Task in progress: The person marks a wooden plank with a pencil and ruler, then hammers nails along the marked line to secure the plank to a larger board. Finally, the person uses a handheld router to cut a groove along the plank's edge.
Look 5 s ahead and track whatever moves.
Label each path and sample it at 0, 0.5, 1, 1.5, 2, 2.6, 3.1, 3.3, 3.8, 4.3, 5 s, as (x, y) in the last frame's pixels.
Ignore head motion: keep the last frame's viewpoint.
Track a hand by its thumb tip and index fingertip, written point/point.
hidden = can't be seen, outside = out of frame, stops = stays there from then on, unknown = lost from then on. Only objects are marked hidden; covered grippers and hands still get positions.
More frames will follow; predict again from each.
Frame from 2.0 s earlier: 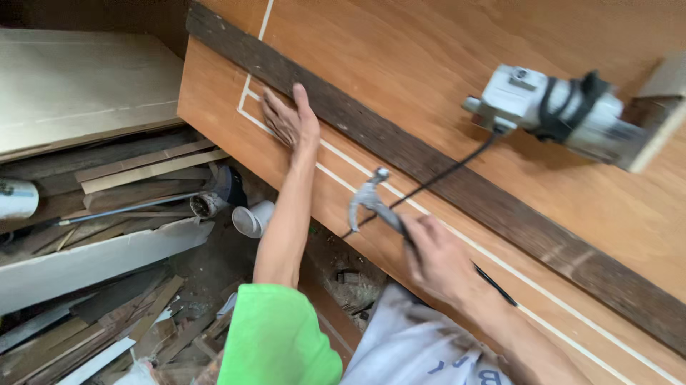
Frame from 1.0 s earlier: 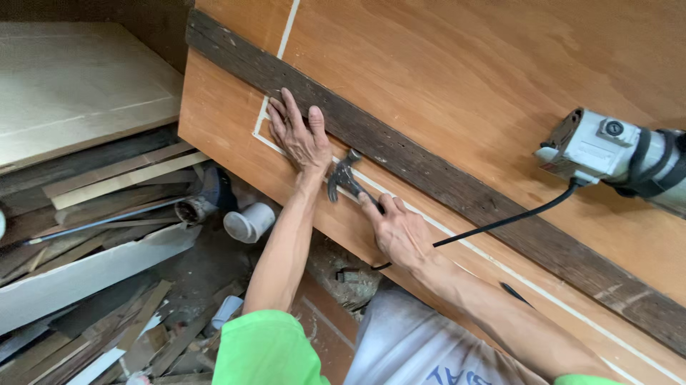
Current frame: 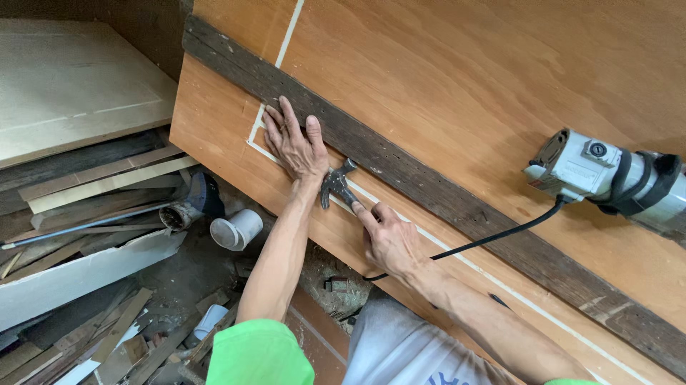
claw hammer with black handle: (354, 201) (374, 228) (349, 138) (281, 81) (217, 28) (349, 117) outside outside outside outside outside
long dark wooden plank: (427, 190) (436, 185) (436, 185) (436, 185) (436, 185) (436, 185) (436, 185) (436, 185) (436, 185) (436, 185) outside
left hand: (314, 119)/(282, 99) (315, 119)/(285, 98) (312, 113)/(280, 94) (311, 109)/(281, 91) (304, 107)/(273, 86) (299, 93)/(274, 76) (530, 169)/(532, 146) (680, 321)/outside outside outside outside
right hand: (372, 236)/(356, 203) (373, 239)/(364, 209) (342, 134)/(341, 104) (274, 78)/(264, 45) (207, 29)/outside (339, 116)/(336, 83) outside outside outside outside outside

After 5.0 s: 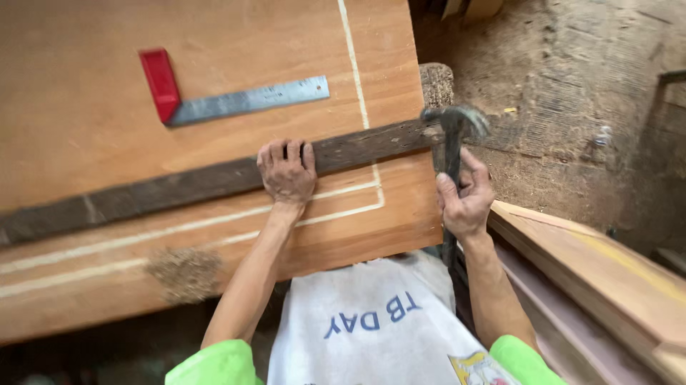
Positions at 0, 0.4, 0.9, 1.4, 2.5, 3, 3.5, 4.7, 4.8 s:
claw hammer with black handle: (451, 171) (495, 114) (496, 104) (509, 87) (494, 78) (473, 56) (463, 64) (515, 106) (515, 106)
long dark wooden plank: (182, 188) (228, 146) (240, 137) (240, 136) (233, 147) (243, 138) (237, 144) (233, 149) (235, 150)
left hand: (309, 147)/(301, 145) (333, 110)/(324, 110) (342, 102)/(326, 97) (323, 105)/(289, 130) (317, 104)/(279, 132) (348, 113)/(318, 134) (346, 116)/(316, 135) (341, 121)/(313, 134) (343, 122)/(314, 135)
right hand: (439, 179)/(458, 152) (487, 126)/(494, 100) (492, 118)/(496, 92) (503, 100)/(500, 75) (489, 85)/(480, 66) (468, 60)/(448, 54) (471, 72)/(451, 55) (530, 120)/(518, 100) (527, 120)/(517, 99)

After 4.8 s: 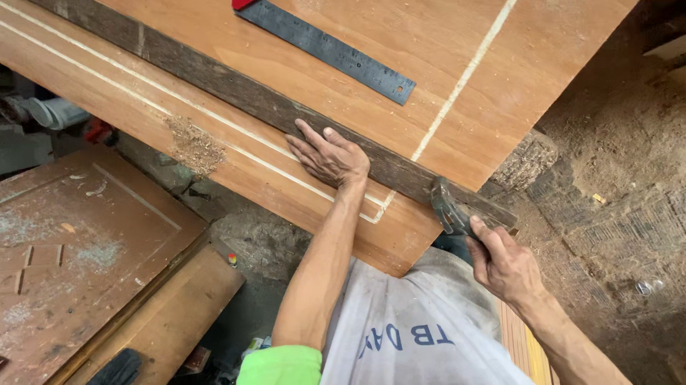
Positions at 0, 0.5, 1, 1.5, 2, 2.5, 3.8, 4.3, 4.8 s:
claw hammer with black handle: (467, 225) (454, 241) (428, 245) (450, 264) (465, 263) (461, 262) (369, 198) stops
steel try square with red handle: (302, 36) (302, 36) (302, 36) (302, 36) (302, 36) (302, 36) (302, 36) (189, 46) outside
long dark wooden plank: (220, 82) (222, 80) (231, 95) (96, 46) stops
left hand: (326, 127)/(296, 120) (330, 126)/(301, 118) (326, 130)/(296, 122) (326, 130)/(296, 120) (329, 131)/(298, 120) (330, 130)/(300, 118) (209, 178)/(208, 159) (137, 168)/(142, 156) (81, 129)/(72, 123)
right hand: (468, 242)/(473, 221) (457, 257)/(460, 235) (424, 261)/(420, 243) (435, 279)/(446, 267) (446, 276)/(457, 264) (444, 278)/(457, 261) (252, 81)/(253, 56) (218, 79)/(226, 62) outside

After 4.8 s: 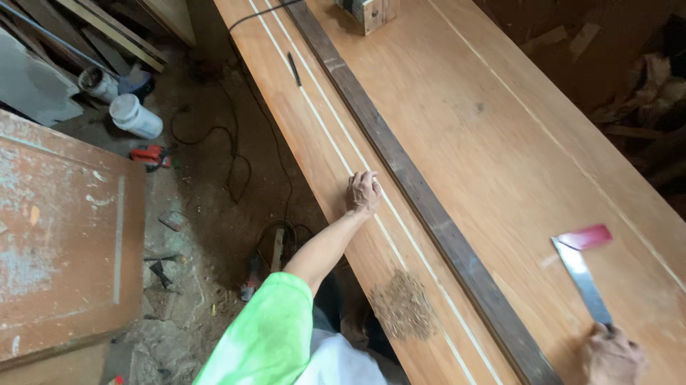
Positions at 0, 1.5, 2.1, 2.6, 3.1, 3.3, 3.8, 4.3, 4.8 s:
grey handheld router: (364, 11) outside (403, 173) outside outside outside outside outside outside
steel try square with red handle: (577, 269) hidden (551, 348) stops
left hand: (374, 183)/(374, 174) (364, 121)/(358, 105) (349, 206)/(369, 163) outside outside outside outside outside outside
right hand: (604, 321)/(611, 322) (368, 41)/(381, 15) (389, 187)/(426, 182) outside outside outside outside outside outside

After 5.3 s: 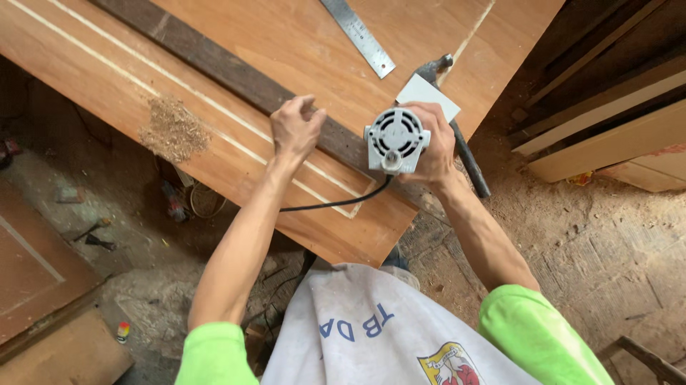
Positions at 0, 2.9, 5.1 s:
grey handheld router: (401, 137) (404, 118) (369, 95)
left hand: (322, 113)/(311, 98) (285, 114)/(282, 131) unknown
right hand: (384, 149)/(402, 114) (387, 148)/(385, 99) (360, 129)/(356, 83)

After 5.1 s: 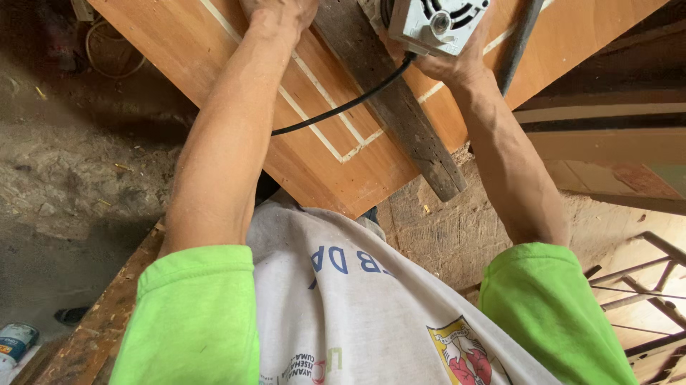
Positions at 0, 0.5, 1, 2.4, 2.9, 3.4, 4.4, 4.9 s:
grey handheld router: (434, 19) (457, 44) (449, 74) (463, 82) (452, 48) (428, 6) outside outside
right hand: (394, 58)/outside (402, 77)/(436, 15) (406, 98)/(440, 35) (415, 92)/(461, 43) (402, 70)/(428, 23) (374, 35)/outside outside outside

